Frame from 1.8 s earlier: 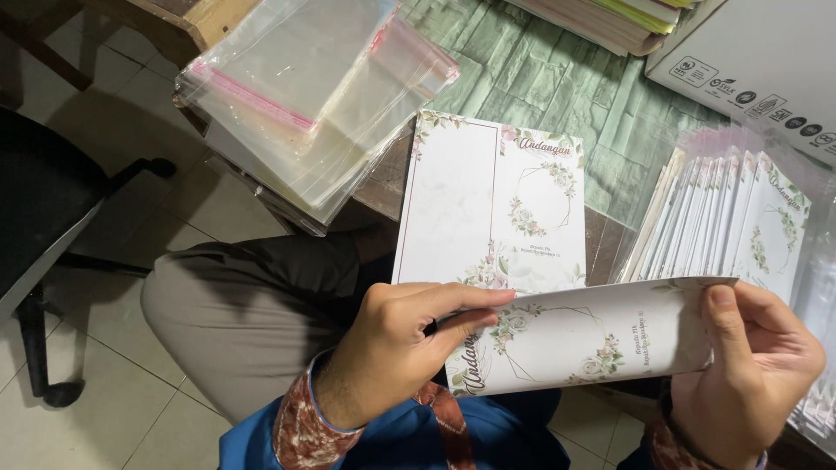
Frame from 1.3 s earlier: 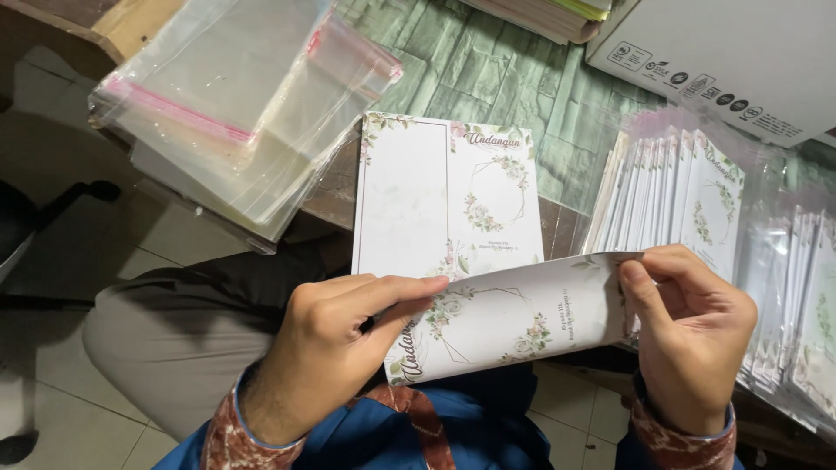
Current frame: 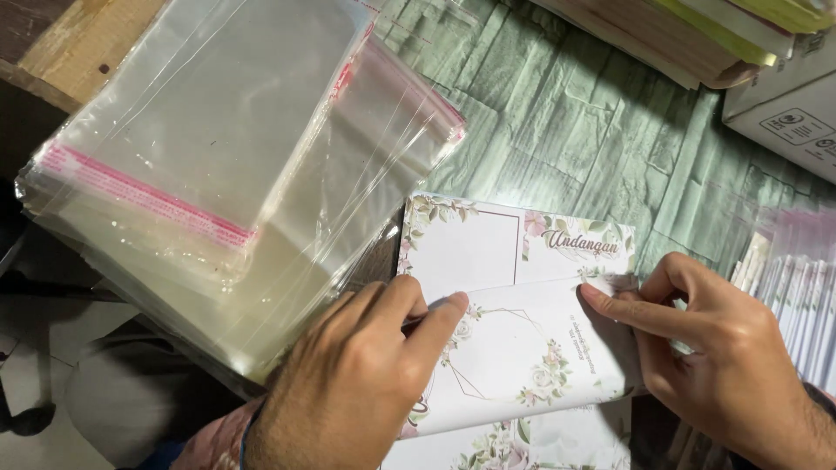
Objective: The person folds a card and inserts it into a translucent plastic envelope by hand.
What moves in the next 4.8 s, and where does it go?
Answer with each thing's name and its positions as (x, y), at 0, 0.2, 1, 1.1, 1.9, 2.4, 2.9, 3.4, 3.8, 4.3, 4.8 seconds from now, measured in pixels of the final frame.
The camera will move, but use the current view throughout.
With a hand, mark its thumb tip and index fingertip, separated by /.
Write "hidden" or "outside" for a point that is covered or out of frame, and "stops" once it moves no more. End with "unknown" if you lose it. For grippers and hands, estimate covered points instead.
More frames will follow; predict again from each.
folded floral invitation card: (516, 352) (517, 350) (515, 334) (521, 336) (519, 337) (520, 343) (525, 342) (521, 333) stops
left hand: (421, 327)/(457, 295) (440, 295)/(450, 295) (471, 353)/(468, 332) (495, 372)/(481, 323) (512, 385)/(504, 321) (520, 379)/(505, 318) (543, 391)/(507, 313) (541, 370)/(501, 311) (529, 358)/(506, 312) (523, 352)/(505, 313) (528, 359)/(502, 313)
right hand: (616, 316)/(586, 297) (607, 316)/(584, 294) (603, 344)/(596, 289) (587, 346)/(584, 296) (521, 381)/(645, 355) (518, 377)/(612, 386) (555, 399)/(605, 300) (544, 404)/(587, 292) (546, 400)/(576, 296) (547, 396)/(543, 330) (543, 400)/(543, 334)

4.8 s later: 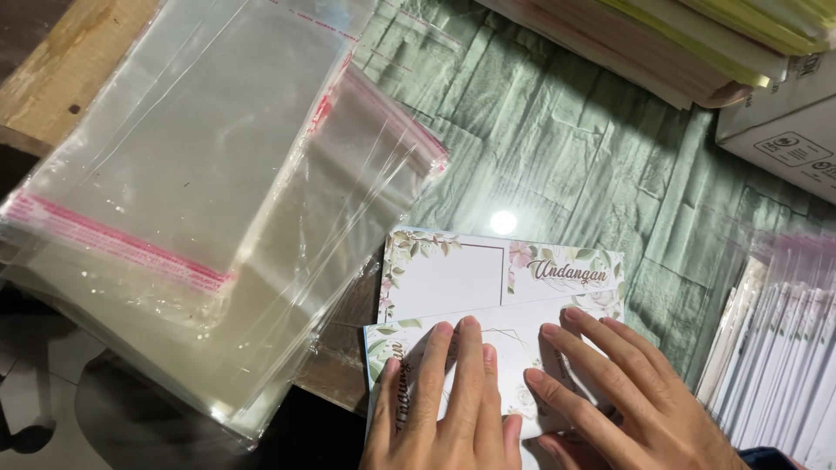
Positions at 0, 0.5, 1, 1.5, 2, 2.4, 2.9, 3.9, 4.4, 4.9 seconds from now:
left hand: (516, 401)/(489, 350) (523, 415)/(491, 348) (517, 387)/(498, 338) (521, 394)/(497, 337) (526, 396)/(497, 337) (559, 441)/(510, 344) (508, 388)/(512, 363) (495, 394)/(497, 380) (476, 414)/(479, 392) (454, 413)/(466, 407)
right hand: (534, 439)/(532, 372) (537, 443)/(528, 386) (530, 439)/(527, 377) (525, 440)/(529, 378) (524, 436)/(527, 377) (526, 460)/(528, 372) (537, 439)/(528, 369) (529, 461)/(527, 378) (540, 446)/(536, 382) (477, 430)/(581, 426)

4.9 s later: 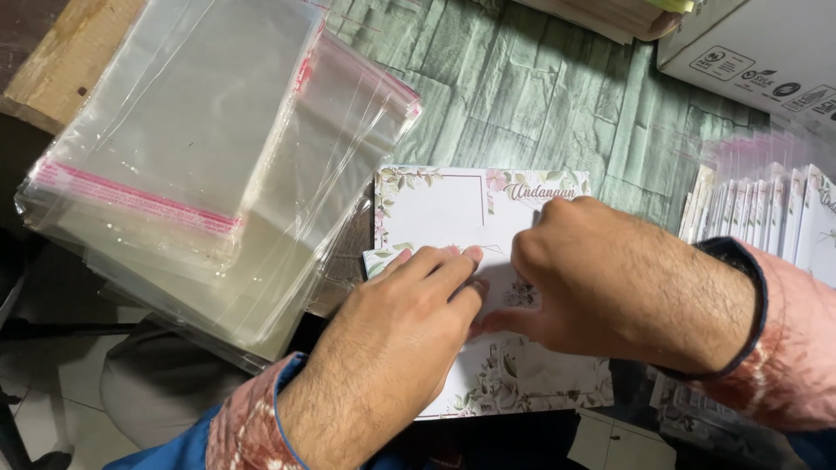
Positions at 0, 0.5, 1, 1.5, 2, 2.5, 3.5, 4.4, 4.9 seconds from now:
folded floral invitation card: (486, 292) (493, 291) (495, 290) (488, 286) (477, 293) (485, 290) (479, 276) (459, 260) (454, 263)
left hand: (450, 322)/(460, 315) (493, 351)/(480, 291) (516, 318)/(495, 270) (508, 317)/(499, 275) (489, 325)/(481, 301) (506, 314)/(494, 274) (492, 289)/(483, 270) (479, 277)/(485, 259) (479, 262)/(481, 262)
right hand: (474, 338)/(564, 317) (530, 337)/(517, 244) (524, 334)/(525, 256) (539, 321)/(540, 257) (503, 332)/(544, 267) (561, 322)/(524, 247) (586, 325)/(528, 239) (506, 365)/(496, 308) (574, 305)/(569, 298)

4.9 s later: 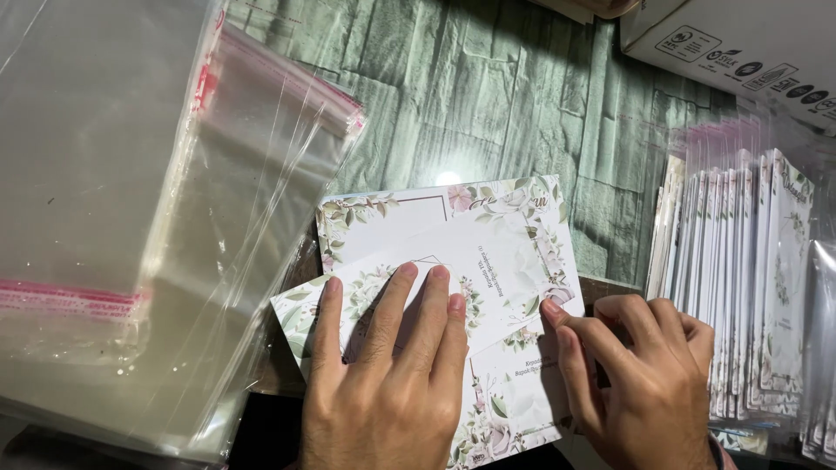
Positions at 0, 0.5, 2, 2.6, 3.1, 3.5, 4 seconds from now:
folded floral invitation card: (426, 300) (429, 295) (444, 290) (443, 294) (448, 290) (446, 290) (440, 296)
left hand: (457, 310)/(458, 306) (449, 313)/(459, 302) (495, 386)/(492, 332) (503, 457)/(469, 354) (489, 452)/(439, 362) (458, 459)/(390, 376) outside/(365, 388)
right hand: (559, 326)/(553, 319) (583, 311)/(573, 315) (530, 372)/(518, 339) (528, 367)/(515, 346) (526, 365)/(515, 349) (519, 366)/(512, 347) (516, 368)/(512, 348)

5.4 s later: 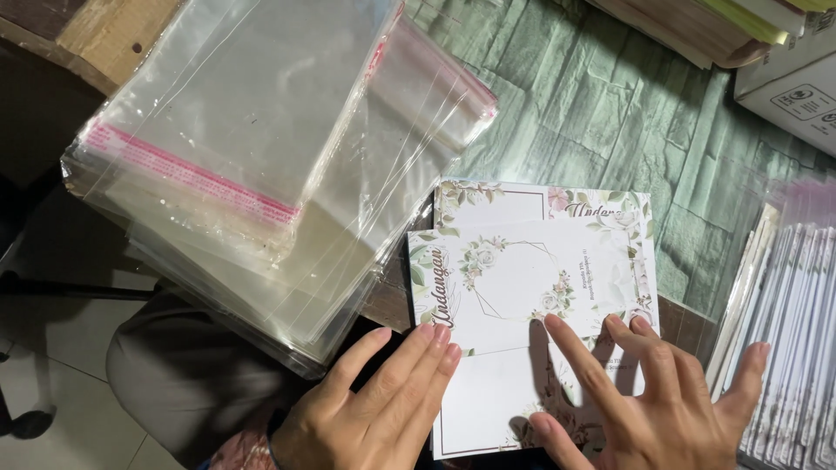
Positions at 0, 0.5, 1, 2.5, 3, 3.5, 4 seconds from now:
left hand: (440, 394)/(460, 348) (410, 404)/(432, 362) (405, 401)/(425, 357) (457, 381)/(461, 353) (455, 390)/(466, 355) (451, 387)/(464, 357) (457, 374)/(468, 354)
right hand: (527, 408)/(562, 316) (545, 391)/(576, 306) (545, 387)/(582, 297) (524, 378)/(516, 346) (471, 392)/(475, 342) (481, 380)/(474, 340) (542, 366)/(560, 344)

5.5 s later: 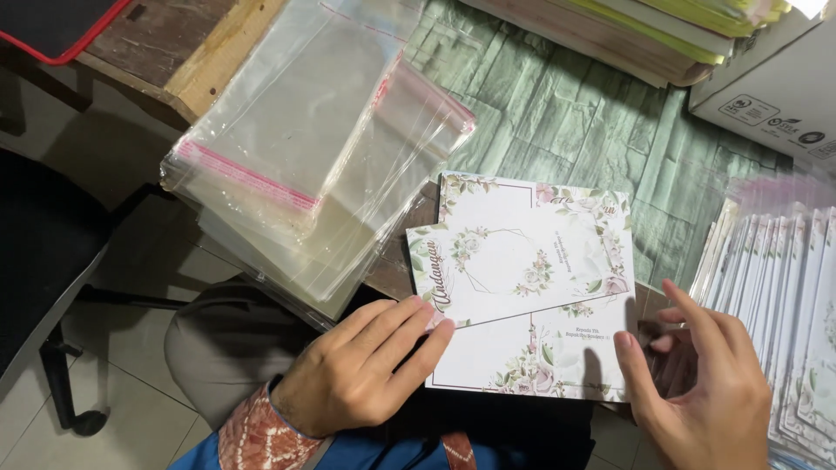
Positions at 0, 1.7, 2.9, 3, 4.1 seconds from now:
folded floral invitation card: (520, 265) (688, 247) (643, 236) (643, 235) (619, 265)
clear plastic envelope: hidden hidden (448, 278) (448, 275) (570, 280)
left hand: (425, 351)/(436, 331) (347, 303)/(354, 270) (538, 380)/(530, 371) (520, 397)/(512, 349) (624, 368)/(593, 385)
right hand: (625, 339)/(669, 283) (728, 236)/(725, 244) (678, 221)/(697, 206) (679, 221)/(691, 203) (673, 238)/(672, 208)

